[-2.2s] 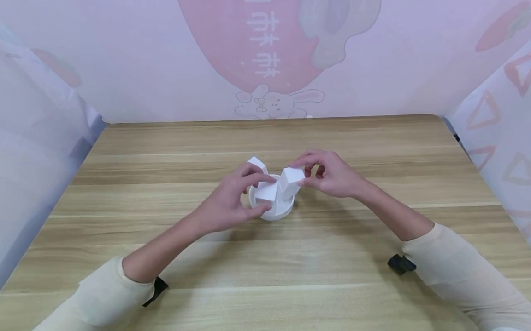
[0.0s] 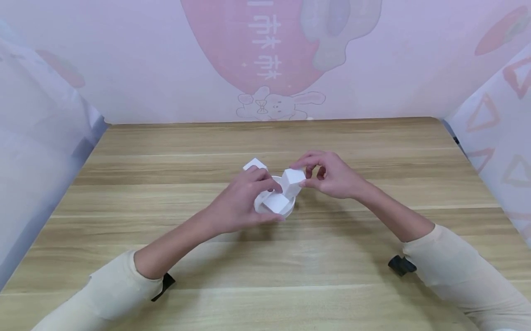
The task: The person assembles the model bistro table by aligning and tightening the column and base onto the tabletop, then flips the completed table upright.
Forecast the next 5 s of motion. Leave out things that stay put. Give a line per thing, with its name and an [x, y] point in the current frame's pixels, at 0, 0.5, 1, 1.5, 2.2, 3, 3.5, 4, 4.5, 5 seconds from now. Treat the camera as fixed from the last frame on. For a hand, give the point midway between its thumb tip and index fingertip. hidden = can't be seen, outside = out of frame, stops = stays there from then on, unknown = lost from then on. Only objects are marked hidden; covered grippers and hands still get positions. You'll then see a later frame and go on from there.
white square table leg: [276, 203] [266, 204] [260, 198] [263, 193] [271, 192] [274, 204] [268, 204] stops
left hand: [271, 207] [256, 202] [250, 199] [250, 196] [263, 193] [263, 206] [259, 206] stops

